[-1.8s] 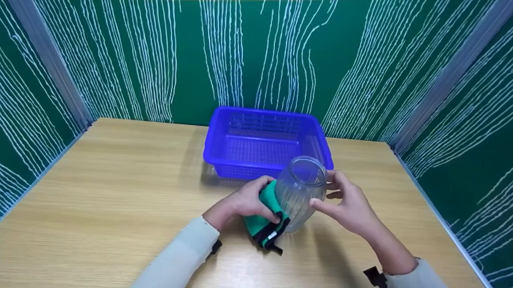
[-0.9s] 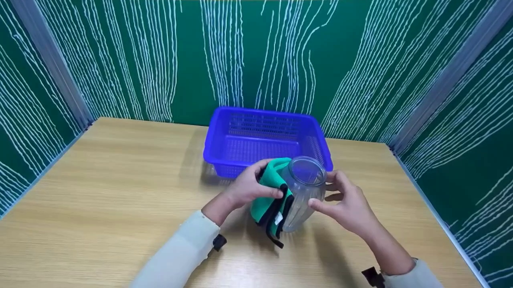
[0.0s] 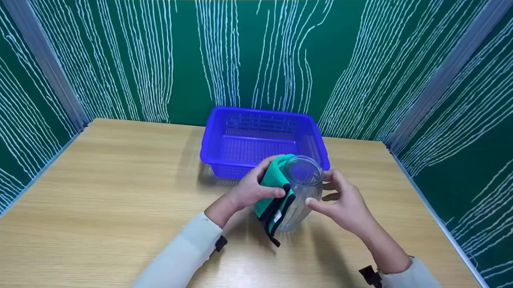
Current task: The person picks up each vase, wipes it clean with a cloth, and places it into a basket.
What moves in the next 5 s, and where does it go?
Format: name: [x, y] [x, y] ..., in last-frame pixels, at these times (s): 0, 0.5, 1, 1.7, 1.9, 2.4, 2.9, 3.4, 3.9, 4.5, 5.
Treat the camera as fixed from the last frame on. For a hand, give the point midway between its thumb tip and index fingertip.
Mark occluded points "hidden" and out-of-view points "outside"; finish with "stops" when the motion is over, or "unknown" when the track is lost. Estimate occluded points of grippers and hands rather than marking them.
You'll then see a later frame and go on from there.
green cloth with black trim: [274, 196] [272, 202] [265, 213] [262, 220] [261, 221] [262, 217] [266, 208] [269, 196] [271, 192] [276, 197] [273, 202]
left hand: [295, 171] [291, 183] [289, 198] [286, 206] [285, 207] [286, 200] [288, 189] [290, 174] [292, 167] [296, 172] [294, 179]

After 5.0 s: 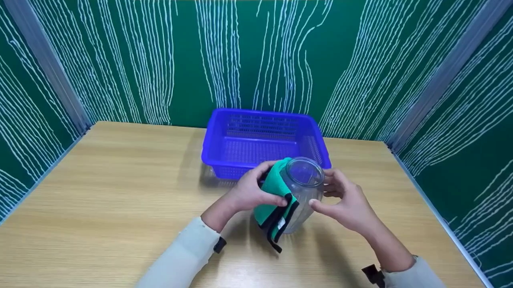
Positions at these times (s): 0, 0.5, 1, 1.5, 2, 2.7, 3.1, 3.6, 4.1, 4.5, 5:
green cloth with black trim: [275, 202] [273, 206] [271, 213] [268, 217] [266, 221] [265, 224] [266, 223] [269, 210] [269, 206] [269, 205] [270, 197]
left hand: [295, 180] [293, 186] [291, 196] [290, 200] [289, 204] [288, 207] [288, 205] [290, 187] [289, 190] [288, 187] [290, 174]

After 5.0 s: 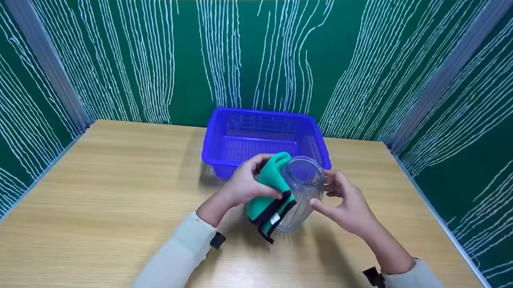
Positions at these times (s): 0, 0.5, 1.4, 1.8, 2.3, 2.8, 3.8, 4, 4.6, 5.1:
green cloth with black trim: [270, 196] [278, 198] [272, 211] [267, 219] [266, 223] [269, 212] [277, 197] [278, 198] [274, 207] [270, 218]
left hand: [290, 173] [297, 171] [291, 194] [289, 203] [287, 208] [288, 194] [296, 172] [296, 174] [292, 191] [291, 201]

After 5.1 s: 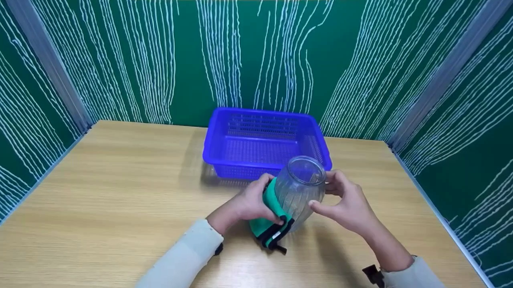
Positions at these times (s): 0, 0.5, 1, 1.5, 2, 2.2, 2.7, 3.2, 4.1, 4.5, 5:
green cloth with black trim: [271, 217] [269, 219] [269, 214] [274, 199] [277, 193] [277, 193] [280, 196] [276, 202] [267, 218] [266, 220] [268, 212]
left hand: [292, 200] [291, 204] [289, 196] [291, 177] [297, 169] [298, 168] [298, 170] [294, 181] [288, 203] [288, 205] [289, 195]

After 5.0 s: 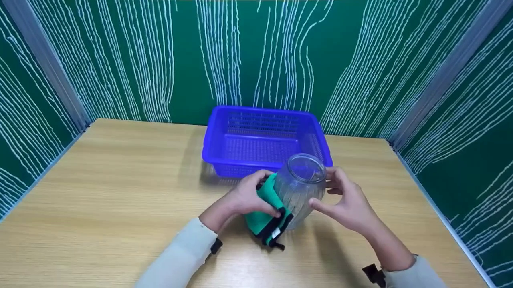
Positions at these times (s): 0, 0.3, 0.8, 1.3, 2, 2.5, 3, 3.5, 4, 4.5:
green cloth with black trim: [269, 211] [272, 203] [276, 193] [278, 197] [272, 206] [268, 217] [268, 219] [268, 216] [271, 201] [273, 190]
left hand: [289, 194] [291, 183] [294, 166] [296, 173] [291, 191] [290, 202] [289, 204] [288, 199] [291, 183] [294, 167]

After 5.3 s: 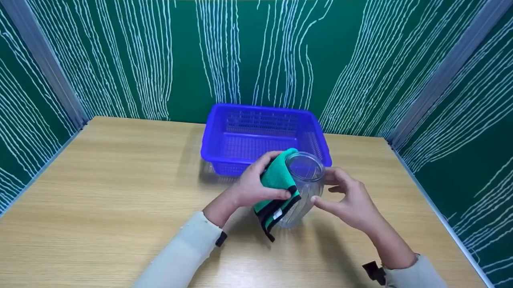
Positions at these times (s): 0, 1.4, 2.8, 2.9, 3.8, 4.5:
green cloth with black trim: [277, 192] [269, 211] [268, 207] [269, 202] [277, 192] [277, 197]
left hand: [297, 171] [290, 195] [289, 188] [289, 184] [297, 169] [296, 179]

